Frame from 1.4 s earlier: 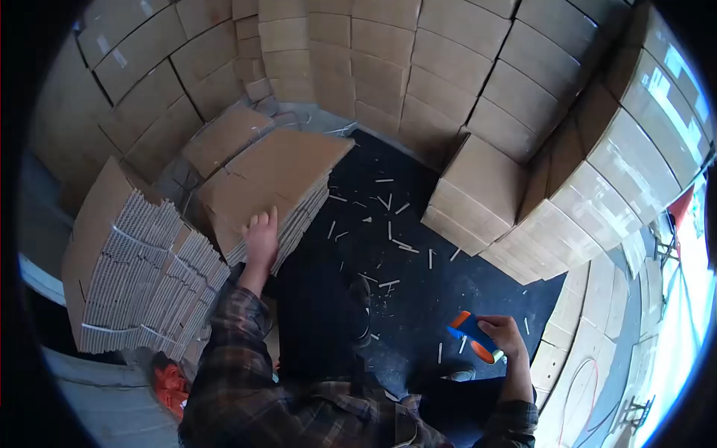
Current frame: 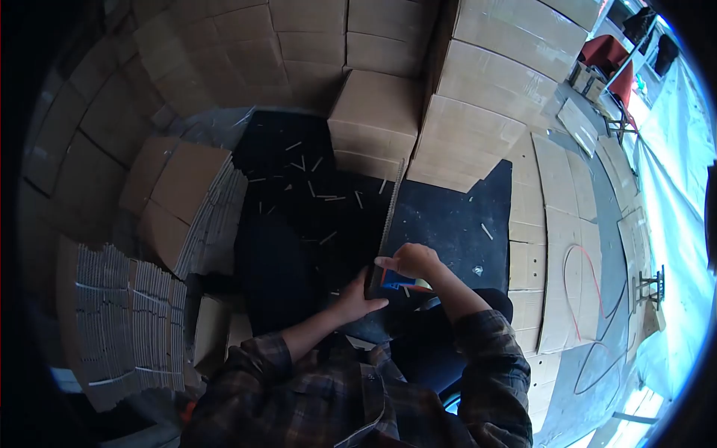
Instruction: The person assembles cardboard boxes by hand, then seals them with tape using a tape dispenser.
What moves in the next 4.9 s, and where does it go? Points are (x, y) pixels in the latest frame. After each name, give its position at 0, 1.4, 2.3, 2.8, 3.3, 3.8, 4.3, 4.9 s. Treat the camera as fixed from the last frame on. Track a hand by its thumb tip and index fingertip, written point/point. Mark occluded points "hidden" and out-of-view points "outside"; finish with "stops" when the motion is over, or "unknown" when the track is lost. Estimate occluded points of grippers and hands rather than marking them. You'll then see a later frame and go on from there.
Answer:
blue and orange tape dispenser: (401, 281) hidden (429, 254) (424, 246) (422, 245) hidden hidden hidden
brown cardboard box: (388, 230) (381, 240) (370, 239) stops
left hand: (384, 299)/(371, 262) (347, 245)/(346, 213) (379, 266)/(368, 273) (389, 210)/(381, 175) (384, 238)/(375, 222) (392, 216)/(396, 215) (379, 237)/(370, 228) (374, 230)/(364, 205)
right hand: (377, 260)/(398, 268) (415, 230)/(425, 244) (404, 232)/(411, 248) (400, 232)/(409, 247) (400, 231)/(407, 246) (386, 236)/(406, 250) (388, 230)/(404, 236) (385, 232)/(400, 233)

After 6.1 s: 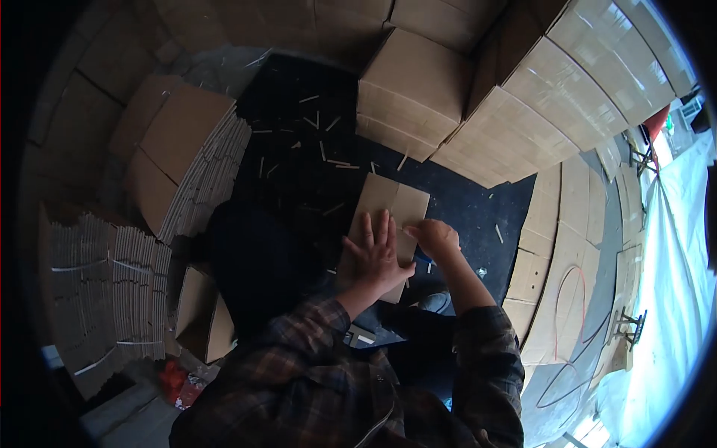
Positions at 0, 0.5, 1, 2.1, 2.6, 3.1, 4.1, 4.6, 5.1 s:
blue and orange tape dispenser: (423, 255) (445, 197) (419, 190) (403, 203) (392, 196) (458, 241) (440, 245) (427, 240) (438, 272)
left hand: (412, 266)/(390, 217) (387, 266)/(392, 217) (401, 276)/(405, 232) (416, 271)/(425, 248) (400, 272)/(405, 230) (392, 266)/(396, 226) (389, 262)/(394, 227) (397, 259)/(398, 223) (388, 231)/(396, 231)
right hand: (407, 230)/(421, 231) (469, 185)/(461, 178) (440, 179)/(431, 169) (387, 205)/(400, 197) (385, 193)/(395, 182) (470, 271)/(466, 230) (444, 267)/(443, 236) (435, 253)/(432, 240) (444, 298)/(462, 259)

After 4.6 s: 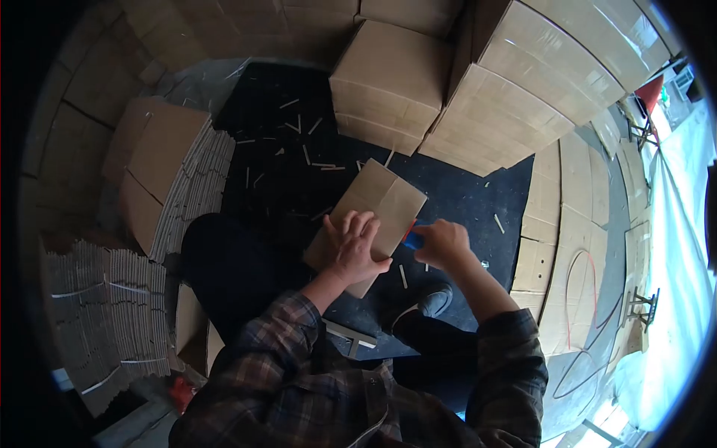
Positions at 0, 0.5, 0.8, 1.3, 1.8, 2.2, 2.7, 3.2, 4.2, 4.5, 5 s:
blue and orange tape dispenser: (414, 239) (420, 275) (399, 284) (369, 275) (365, 270) (367, 271) (372, 272) (422, 302) (388, 290) (394, 267) (436, 229)
left hand: (384, 261)/(380, 223) (364, 234)/(376, 233) (357, 245)/(373, 256) (301, 211)/(307, 217) (317, 227)/(319, 227) (311, 226)/(320, 228) (344, 275)/(333, 215) (342, 277)/(335, 214) (343, 260)/(335, 228) (331, 222)/(335, 225) (368, 185)/(372, 189)
right hand: (424, 252)/(420, 238) (427, 304)/(447, 259) (408, 301)/(422, 285) (381, 277)/(391, 278) (370, 269)/(388, 274) (373, 269)/(390, 273) (373, 267)/(391, 273) (430, 309)/(439, 304) (391, 270)/(393, 270) (394, 262)/(400, 266) (418, 219)/(418, 223)

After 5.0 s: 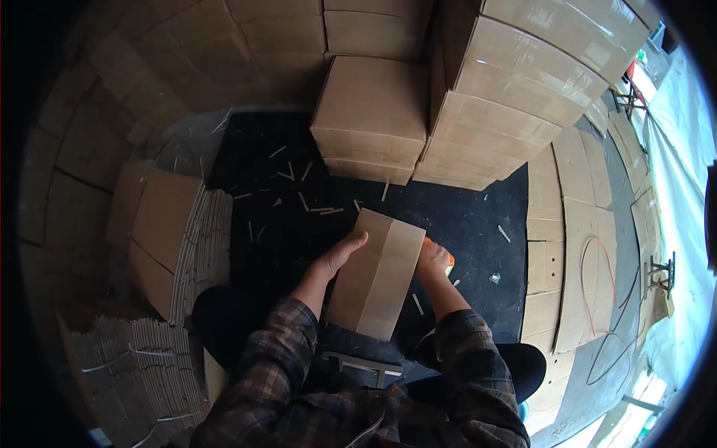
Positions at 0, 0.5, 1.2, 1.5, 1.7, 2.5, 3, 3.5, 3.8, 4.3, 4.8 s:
blue and orange tape dispenser: (441, 256) (417, 194) (448, 287) (470, 274) (489, 277) (498, 267) (478, 267) (453, 266) (415, 312) (385, 334) (367, 317)
left hand: (366, 232)/(372, 232) (308, 314)/(310, 312) (334, 253)/(331, 248) (328, 257)/(325, 252) (360, 231)/(347, 203) (395, 149)/(388, 115) (400, 150)/(380, 110) (368, 174)/(360, 163) (351, 275)/(378, 276) (349, 301)/(359, 302) (330, 283)/(337, 284)
right hand: (422, 251)/(423, 254) (408, 207)/(421, 204) (442, 293)/(456, 292) (468, 280)/(481, 280) (492, 280)/(506, 286) (506, 267)/(519, 279) (485, 267)/(500, 279) (466, 265)/(479, 271) (427, 324)/(436, 313) (396, 337)/(406, 333) (378, 317)/(392, 318)

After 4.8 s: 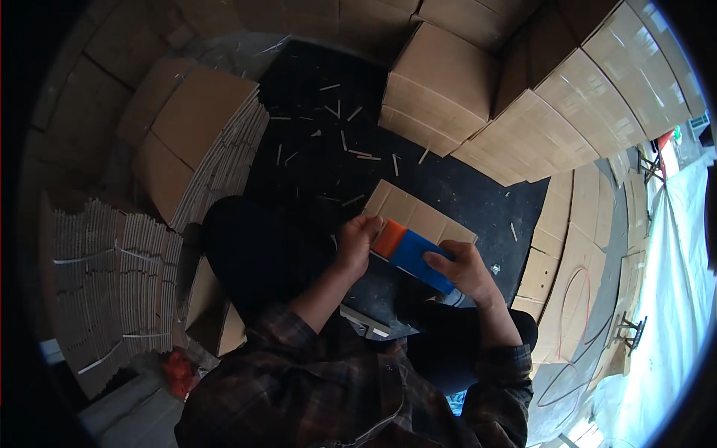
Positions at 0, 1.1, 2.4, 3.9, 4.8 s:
blue and orange tape dispenser: (413, 254) (418, 239) (414, 235) (484, 276) (495, 285)
brown cardboard box: (418, 224) (418, 224) (402, 233) (432, 241) (438, 240)
left hand: (378, 215)/(383, 218) (347, 180)/(348, 182) (354, 199)/(355, 197) (426, 286)/(430, 230) (448, 296)/(461, 248)
right hand: (428, 256)/(434, 262) (428, 238)/(436, 246) (417, 230)/(434, 237) (488, 276)/(494, 274) (498, 285)/(505, 288)

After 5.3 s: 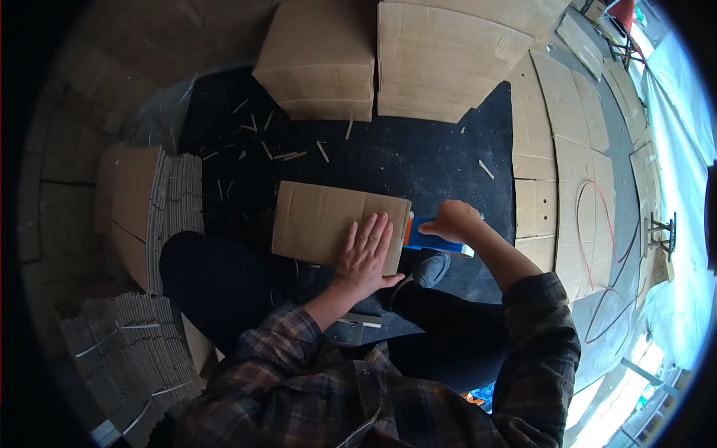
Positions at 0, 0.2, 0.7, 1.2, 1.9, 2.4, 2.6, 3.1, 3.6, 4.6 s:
blue and orange tape dispenser: (434, 234) (415, 255) (424, 253) (415, 258) (420, 287) (354, 207) (362, 113) (403, 216) (410, 242) (398, 243)
brown cardboard box: (339, 226) (335, 227) (328, 230) (336, 234) (335, 242) (221, 124) (254, 32) (284, 4) (287, 12) (275, 12)
left hand: (400, 281)/(389, 227) (401, 277)/(392, 226) (400, 282)/(391, 227) (309, 218)/(275, 190) (295, 220)/(292, 228) (203, 209)/(179, 175) (213, 99)/(197, 70) (255, 65)/(226, 54) (303, 96)/(293, 70) (161, 264)/(141, 256)
right hand: (419, 231)/(442, 227) (407, 236)/(413, 233) (406, 237)/(436, 237) (394, 244)/(432, 239) (393, 275)/(399, 253) (352, 201)/(350, 131) (358, 97)/(366, 36) (398, 207)/(405, 162) (416, 232)/(421, 214) (396, 226)/(404, 207)

